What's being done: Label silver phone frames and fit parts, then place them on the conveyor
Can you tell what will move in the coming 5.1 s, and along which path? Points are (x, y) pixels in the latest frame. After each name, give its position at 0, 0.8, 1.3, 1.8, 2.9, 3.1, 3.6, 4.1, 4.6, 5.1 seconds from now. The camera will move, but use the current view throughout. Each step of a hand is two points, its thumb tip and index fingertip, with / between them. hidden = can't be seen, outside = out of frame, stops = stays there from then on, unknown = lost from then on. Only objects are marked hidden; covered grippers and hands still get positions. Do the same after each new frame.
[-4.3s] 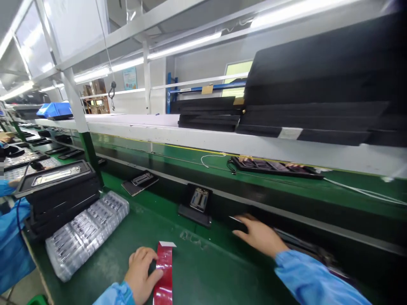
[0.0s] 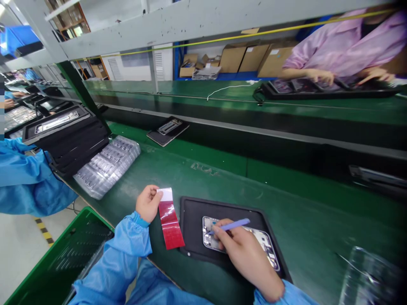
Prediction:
purple tweezers: (231, 225) (338, 270) outside outside outside (357, 282) (325, 299) outside (279, 273) (279, 273)
red label strip: (170, 220) (166, 213) (163, 210) stops
black foam tray: (226, 237) (226, 237) (235, 241) (262, 259) (277, 269) stops
silver phone frame: (240, 242) (240, 242) (240, 241) (273, 269) outside outside outside (288, 283) (282, 278) (282, 279)
small black flex cable: hidden hidden hidden hidden (361, 272) (311, 265) (275, 260) (277, 261) (273, 258) (272, 256)
left hand: (162, 191)/(159, 189) (164, 189)/(161, 183) (225, 276)/(245, 265) (240, 281)/(264, 296) (299, 279)/(296, 267) (317, 283)/(293, 261) (301, 281)/(268, 251) (265, 262)/(266, 252) (266, 271)/(271, 259) (266, 272)/(270, 260)

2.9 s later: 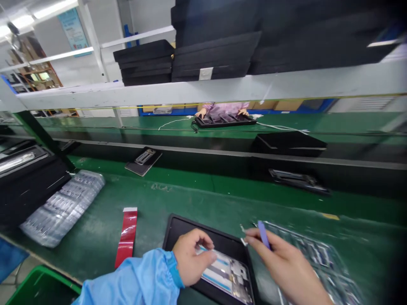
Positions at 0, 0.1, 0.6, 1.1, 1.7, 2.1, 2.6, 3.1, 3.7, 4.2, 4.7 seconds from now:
purple tweezers: (264, 236) (240, 243) (227, 262) (230, 275) (215, 261) (214, 260) (215, 261) (217, 268) (217, 269) (252, 258) (249, 259)
silver phone frame: (226, 274) (213, 268) (213, 268) (208, 260) (212, 262) (212, 262) (212, 263) (213, 263) (213, 262) (221, 268) (217, 266)
small black flex cable: (244, 236) (220, 241) (202, 246) (207, 248) (209, 249) (208, 248) (208, 247) (210, 248) (210, 248) hidden hidden
left hand: (215, 255)/(213, 246) (219, 251)/(211, 242) (211, 253)/(200, 242) (200, 253)/(200, 243) (204, 262)/(207, 250) (204, 262)/(206, 250) stops
right hand: (247, 234)/(246, 230) (225, 242)/(222, 237) (214, 259)/(210, 246) (231, 263)/(223, 257) (227, 257)/(217, 250) (223, 255)/(217, 252) (226, 257)/(218, 252) (230, 269)/(220, 253) (230, 271)/(221, 254) (243, 257)/(233, 248) (231, 253)/(229, 253)

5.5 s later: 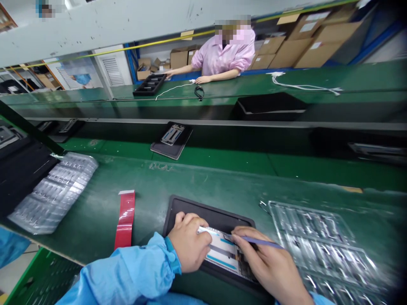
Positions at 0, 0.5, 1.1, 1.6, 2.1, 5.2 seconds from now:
purple tweezers: (258, 241) (257, 236) (258, 248) (220, 238) (244, 135) (241, 248)
red label strip: (125, 219) (125, 219) (125, 219) (131, 212) (141, 201) (180, 271)
black foam tray: (211, 243) (211, 243) (211, 243) (214, 206) (279, 134) (339, 140)
silver phone frame: (223, 251) (224, 250) (223, 251) (222, 212) (288, 134) (346, 142)
left hand: (210, 249)/(209, 241) (210, 249)/(209, 241) (210, 248)/(209, 242) (131, 208)/(133, 203) (135, 199)/(139, 193) (184, 242)/(182, 240)
right hand: (236, 237)/(232, 234) (239, 235)/(235, 233) (242, 243)/(237, 238) (234, 228)/(215, 223) (244, 135)/(239, 136) (210, 242)/(207, 249)

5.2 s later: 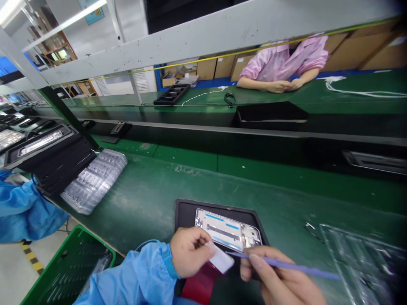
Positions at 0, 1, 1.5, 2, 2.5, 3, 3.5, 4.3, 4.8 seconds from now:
purple tweezers: (286, 265) (217, 218) (349, 217) (305, 212) (249, 240) (253, 247) (228, 229) (226, 230) (229, 233)
red label strip: (205, 278) (161, 224) (155, 221) (153, 202) (160, 216) stops
black foam tray: (219, 229) (219, 229) (219, 229) (223, 241) (219, 231) stops
small black flex cable: hidden hidden (322, 227) (278, 241) (239, 253) (236, 231) (226, 222) (227, 221) hidden
left hand: (214, 247)/(211, 245) (156, 196)/(153, 191) (156, 196)/(151, 188) (184, 213)/(186, 210) (240, 253)/(241, 250) (234, 235)/(236, 233) (223, 233)/(223, 216) stops
right hand: (248, 251)/(241, 259) (202, 217)/(202, 222) (319, 221)/(304, 218) (307, 218)/(309, 223) (238, 245)/(240, 259) (247, 240)/(237, 231) (241, 223)/(228, 218) (243, 225)/(230, 220) (242, 228)/(233, 222)

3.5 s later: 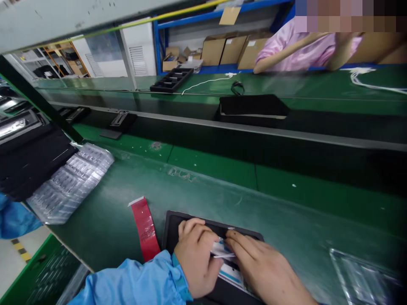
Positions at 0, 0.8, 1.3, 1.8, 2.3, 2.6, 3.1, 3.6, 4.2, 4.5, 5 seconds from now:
purple tweezers: (224, 255) (222, 258) (225, 260) (223, 258) (226, 261) (229, 264) (227, 256) (226, 250) (231, 243) (228, 254) (224, 255)
right hand: (241, 249)/(225, 239) (244, 255)/(227, 244) (242, 258)/(230, 246) (241, 253)/(226, 243) (243, 259)/(226, 245) (239, 258)/(230, 244) (236, 248)/(227, 241) (236, 247)/(226, 241) (231, 243)/(225, 240) (233, 250)/(226, 242) (230, 248)/(224, 244)

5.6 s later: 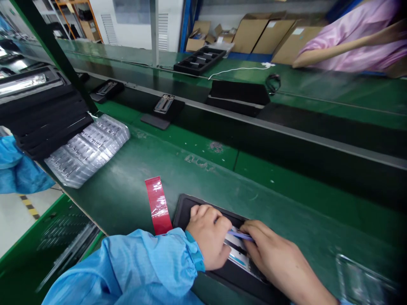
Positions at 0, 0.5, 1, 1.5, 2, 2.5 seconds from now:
purple tweezers: (240, 235) (235, 244) (343, 257) (283, 246) stops
right hand: (247, 234)/(241, 230) (250, 248)/(240, 232) (311, 248)/(284, 235) (258, 237)/(249, 235) stops

